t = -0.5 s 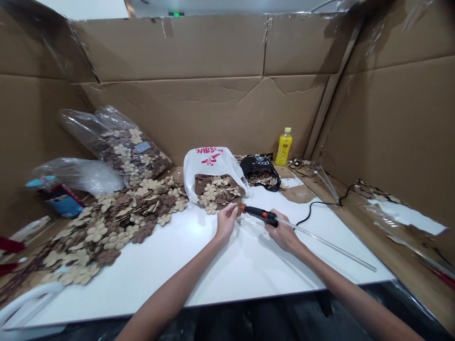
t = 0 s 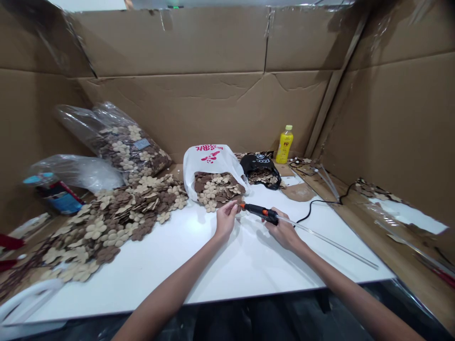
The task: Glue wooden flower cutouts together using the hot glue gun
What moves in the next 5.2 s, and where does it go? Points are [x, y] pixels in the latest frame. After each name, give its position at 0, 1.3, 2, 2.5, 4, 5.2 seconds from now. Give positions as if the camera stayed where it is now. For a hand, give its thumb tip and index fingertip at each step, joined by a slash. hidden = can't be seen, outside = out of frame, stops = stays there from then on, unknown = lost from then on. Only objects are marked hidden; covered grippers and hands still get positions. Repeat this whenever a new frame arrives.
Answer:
black and orange hot glue gun: [263, 213] [324, 218] [337, 226] stops
small wooden flower piece: hidden hidden [252, 182] [246, 195] [244, 201] [246, 201]
right hand: [269, 223]/[267, 221] [329, 214]/[317, 208] [255, 184]/[251, 182] [250, 199]/[250, 194] [243, 203]/[244, 199] [247, 200]/[245, 203]

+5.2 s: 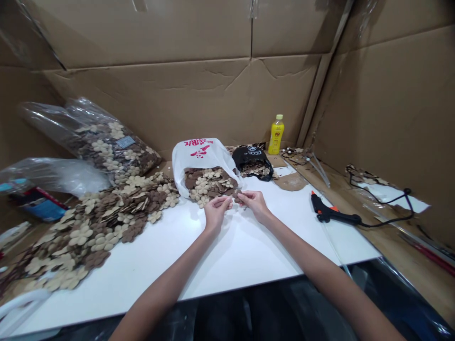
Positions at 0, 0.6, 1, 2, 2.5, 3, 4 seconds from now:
brown wooden flower cutout: [235, 197] [241, 193] [241, 193] [240, 195] [211, 192] [154, 185] hidden
left hand: [232, 198]/[230, 198] [248, 207]/[249, 206] [240, 194]/[235, 193] [325, 330]/[325, 318] [247, 225]/[249, 227] [238, 224]/[247, 216] [225, 198]/[230, 197]
right hand: [238, 195]/[236, 197] [241, 191]/[240, 196] [241, 191]/[240, 195] [239, 196]/[240, 197] [207, 197]/[208, 194] [153, 191]/[151, 189] [238, 204]/[231, 204]

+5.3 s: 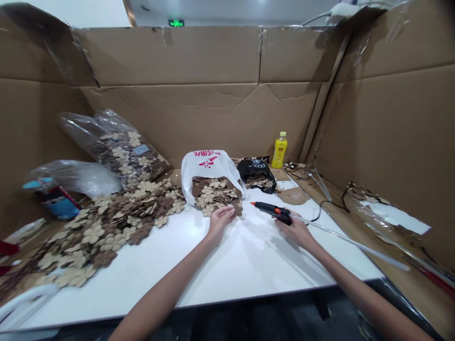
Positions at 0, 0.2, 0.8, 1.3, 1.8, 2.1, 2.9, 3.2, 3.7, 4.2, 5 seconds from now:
black and orange hot glue gun: [274, 210] [259, 216] [258, 217] [257, 217] [285, 218] [323, 224] [326, 227] stops
small wooden flower piece: hidden hidden hidden hidden hidden hidden hidden hidden [256, 182] [244, 203] [239, 207]
right hand: [280, 220]/[279, 220] [264, 225]/[266, 226] [264, 226]/[266, 226] [265, 226]/[267, 225] [294, 229]/[288, 219] [342, 234]/[331, 220] [265, 186]/[257, 183] [250, 182]/[248, 181] [256, 184]/[260, 184] [246, 205]/[247, 203] [241, 211]/[241, 208]

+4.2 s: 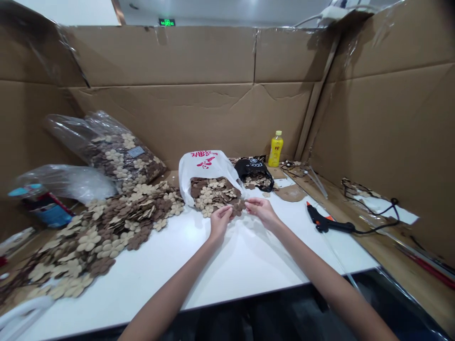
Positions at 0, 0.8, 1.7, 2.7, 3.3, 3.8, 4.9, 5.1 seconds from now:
left hand: [234, 209]/[234, 208] [233, 208]/[233, 207] [236, 209]/[235, 208] [240, 211]/[235, 208] [240, 212]/[235, 209] [240, 213]/[235, 208] [248, 239]/[254, 236] [247, 241]/[253, 237]
right hand: [246, 203]/[247, 202] [242, 210]/[242, 207] [241, 208]/[243, 207] [242, 206]/[244, 202] [240, 208]/[238, 208] [240, 208]/[238, 212] [209, 213]/[214, 214] [208, 217]/[210, 214]

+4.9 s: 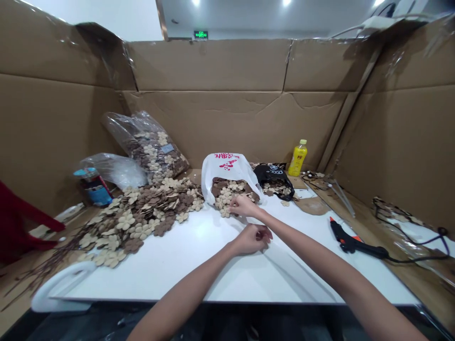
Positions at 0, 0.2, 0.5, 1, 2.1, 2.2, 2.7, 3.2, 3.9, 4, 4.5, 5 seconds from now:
black and orange hot glue gun: [350, 242] [350, 242] [350, 242] [350, 242] [336, 225] [315, 222] [280, 225] [281, 225] [281, 226] [281, 226] [296, 227] [352, 242]
brown wooden flower cutout: hidden hidden [231, 209] [260, 217] [259, 214] [260, 214] [257, 214] [258, 214] [257, 214] [257, 214] [255, 211] [254, 212]
left hand: [265, 242]/[272, 241] [264, 244]/[271, 241] [264, 238]/[269, 236] [263, 217]/[264, 219] [258, 214]/[258, 213] [259, 214]/[257, 213] [257, 214]/[257, 215] [257, 214]/[258, 215] [257, 214]/[258, 215] [257, 214]/[258, 215] [254, 211]/[254, 212] [254, 212]/[253, 211]
right hand: [229, 211]/[233, 213] [226, 215]/[228, 213] [231, 212]/[232, 212] [273, 227]/[262, 228] [342, 237]/[336, 224] [322, 232]/[316, 224] [285, 234]/[287, 236] [285, 234]/[287, 236] [285, 234]/[288, 237] [285, 234]/[289, 237] [305, 239]/[298, 230] [372, 254]/[361, 240]

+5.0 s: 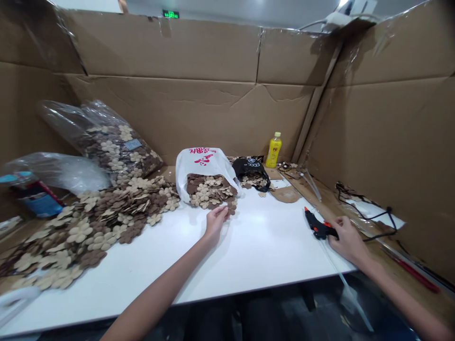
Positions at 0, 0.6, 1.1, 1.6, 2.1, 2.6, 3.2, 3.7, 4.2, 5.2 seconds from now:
small wooden flower piece: hidden hidden [259, 190] [238, 203] [236, 205] [235, 206] [237, 204] hidden hidden hidden
left hand: [230, 208]/[230, 207] [231, 209]/[232, 211] [231, 211]/[232, 211] [231, 209]/[231, 208] [231, 209]/[232, 208] [231, 208]/[231, 208] [234, 210]/[231, 206] [235, 210]/[231, 207] [229, 209]/[225, 205] [235, 218]/[237, 219]
right hand: [334, 235]/[325, 223] [264, 194]/[264, 196] [262, 193]/[259, 192] [239, 206]/[240, 201] [236, 210]/[239, 205] [235, 210]/[239, 206] [236, 206]/[238, 203] [235, 209]/[230, 212] [240, 203]/[237, 206] [161, 177]/[156, 160]

